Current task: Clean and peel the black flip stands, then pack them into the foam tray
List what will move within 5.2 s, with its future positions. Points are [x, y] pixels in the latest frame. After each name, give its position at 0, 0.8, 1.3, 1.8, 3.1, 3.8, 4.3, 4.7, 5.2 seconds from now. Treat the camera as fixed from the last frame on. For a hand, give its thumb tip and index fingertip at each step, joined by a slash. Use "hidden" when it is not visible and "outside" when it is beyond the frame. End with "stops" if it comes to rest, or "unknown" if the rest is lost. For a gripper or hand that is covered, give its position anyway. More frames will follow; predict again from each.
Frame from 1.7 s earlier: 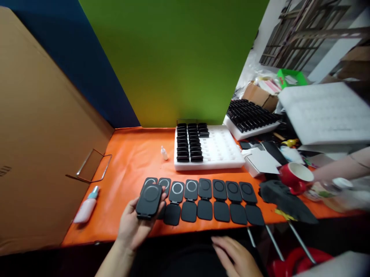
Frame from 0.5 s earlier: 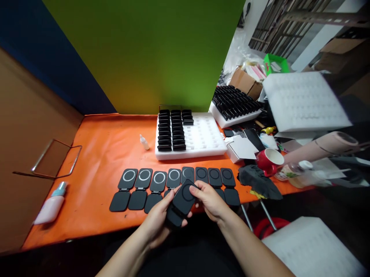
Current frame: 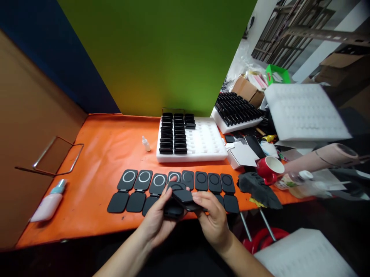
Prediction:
black flip stand: [187, 200] [196, 216] [196, 220] [199, 212] [197, 142] [190, 127] stops
black flip stand: [173, 202] [177, 207] [171, 208] [166, 207] [162, 201] [161, 194] [168, 179] [174, 168] [189, 129]
left hand: [173, 189]/[174, 179] [177, 193]/[180, 185] [171, 189]/[178, 185] [167, 188]/[173, 184] [167, 184]/[170, 189] [161, 187]/[159, 179] unknown
right hand: [197, 209]/[194, 200] [199, 191]/[193, 195] [196, 195]/[191, 199] [197, 195]/[194, 194] [201, 144]/[200, 144] [192, 128]/[193, 126] [188, 131]/[189, 130] [186, 142]/[185, 141] [192, 127]/[191, 126]

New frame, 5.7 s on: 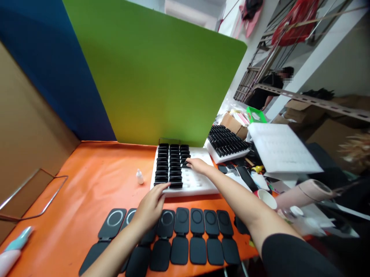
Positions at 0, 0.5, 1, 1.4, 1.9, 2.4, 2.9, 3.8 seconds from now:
black flip stand: [198, 235] [198, 235] [198, 235] [204, 244] [188, 265] outside outside [174, 276]
left hand: [165, 193]/[172, 183] [154, 259]/[162, 242] [183, 266]/[191, 252] [186, 272]/[194, 251] [200, 268]/[198, 259] outside/[196, 275] outside/[195, 269] outside/[179, 261]
right hand: [185, 164]/[187, 163] [200, 176]/[198, 170] outside/[193, 244] [207, 272]/[197, 263] [252, 270]/[242, 265] outside/[229, 271] outside outside

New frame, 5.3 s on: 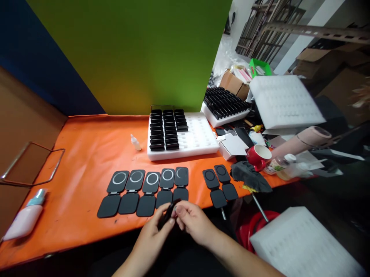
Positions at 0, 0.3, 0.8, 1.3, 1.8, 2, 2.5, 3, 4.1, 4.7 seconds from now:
black flip stand: [168, 215] [169, 213] [173, 220] [170, 226] [134, 218] [78, 208] [87, 204] stops
black flip stand: [114, 194] [114, 194] [114, 194] [114, 194] [114, 194] [114, 194] [112, 197] [135, 222] [169, 209] [163, 210]
thin metal pry tool: hidden hidden [186, 227] [183, 230] [182, 215] [186, 217] [189, 220] [182, 216] [174, 214] [172, 218]
left hand: [172, 221]/[174, 205] [166, 222]/[173, 206] [169, 229]/[177, 218] [167, 233]/[177, 216] [129, 212]/[127, 199] [86, 188]/[77, 177] [116, 204]/[105, 186] [119, 230]/[126, 222] [168, 225]/[168, 201] [165, 227]/[162, 199]
right hand: [177, 206]/[175, 219] [176, 205]/[177, 220] [182, 210]/[178, 224] [177, 213]/[176, 225] [182, 203]/[177, 218] [185, 200]/[181, 217] [187, 202]/[182, 216] [180, 201]/[168, 213] [168, 220]/[173, 217] [167, 216]/[169, 222]

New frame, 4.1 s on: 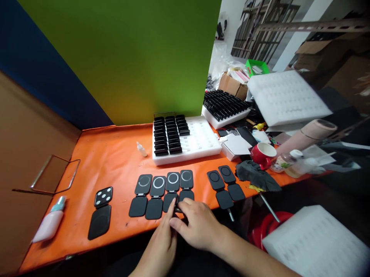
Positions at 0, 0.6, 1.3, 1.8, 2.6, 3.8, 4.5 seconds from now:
black flip stand: [175, 209] [170, 211] [174, 213] [176, 220] [177, 223] [175, 221] [166, 228]
thin metal pry tool: [180, 213] [178, 217] [177, 222] [184, 213] hidden hidden [183, 234]
left hand: [175, 225]/[174, 201] [172, 226]/[169, 200] [176, 227]/[175, 202] [173, 236]/[177, 208] [171, 232]/[181, 212] [174, 227]/[177, 212] [170, 219]/[171, 216]
right hand: [174, 219]/[179, 216] [174, 215]/[176, 221] [172, 222]/[176, 227] [177, 214]/[181, 221] [179, 215]/[177, 229] [182, 213]/[185, 230] [180, 221]/[175, 234]

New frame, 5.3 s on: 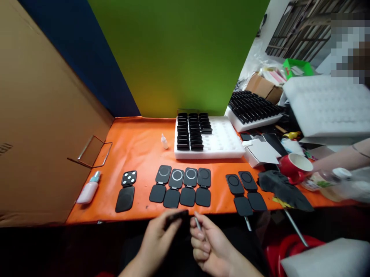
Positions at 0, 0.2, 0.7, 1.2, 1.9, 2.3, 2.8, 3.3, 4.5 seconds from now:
black flip stand: [175, 220] [142, 184] [145, 181] stops
black flip stand: [161, 184] [161, 184] [161, 184] [170, 197] [180, 199] [192, 207] [191, 205] [192, 206] [187, 212]
thin metal pry tool: [198, 224] [205, 216] [209, 219] [205, 201] [202, 215] [199, 210] [196, 204] [198, 208] hidden
left hand: [176, 215]/[178, 205] [145, 175]/[140, 164] [163, 188]/[157, 174] [169, 200]/[173, 195] [185, 207]/[188, 199] [192, 225]/[192, 198] [194, 223]/[191, 198] [194, 222]/[192, 196] [188, 209]/[188, 197]
right hand: [197, 212]/[197, 223] [204, 204]/[200, 215] [208, 205]/[203, 215] [202, 198]/[200, 202] [198, 218]/[194, 215] [200, 202]/[197, 207] [193, 206]/[196, 211] [194, 210]/[197, 213] [199, 203]/[194, 212]

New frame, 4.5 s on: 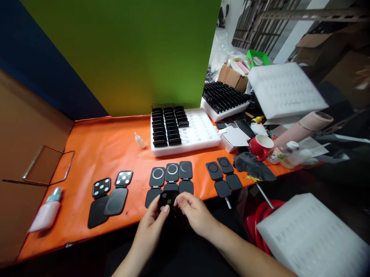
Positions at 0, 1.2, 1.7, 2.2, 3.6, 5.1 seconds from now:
black flip stand: [168, 209] [165, 214] [171, 223] [165, 223] [137, 185] [137, 185]
black flip stand: [156, 188] [156, 188] [156, 188] [156, 188] [156, 188] [164, 225]
thin metal pry tool: hidden [175, 210] [185, 226] [177, 216] [185, 210] [185, 231]
left hand: [168, 206]/[169, 194] [166, 206]/[166, 201] [167, 234]/[171, 221] [160, 232]/[165, 219] [115, 201]/[115, 190] [158, 225]/[169, 221]
right hand: [178, 198]/[174, 208] [179, 205]/[175, 219] [177, 215]/[176, 223] [173, 207]/[175, 218] [185, 197]/[180, 208] [174, 211]/[171, 227]

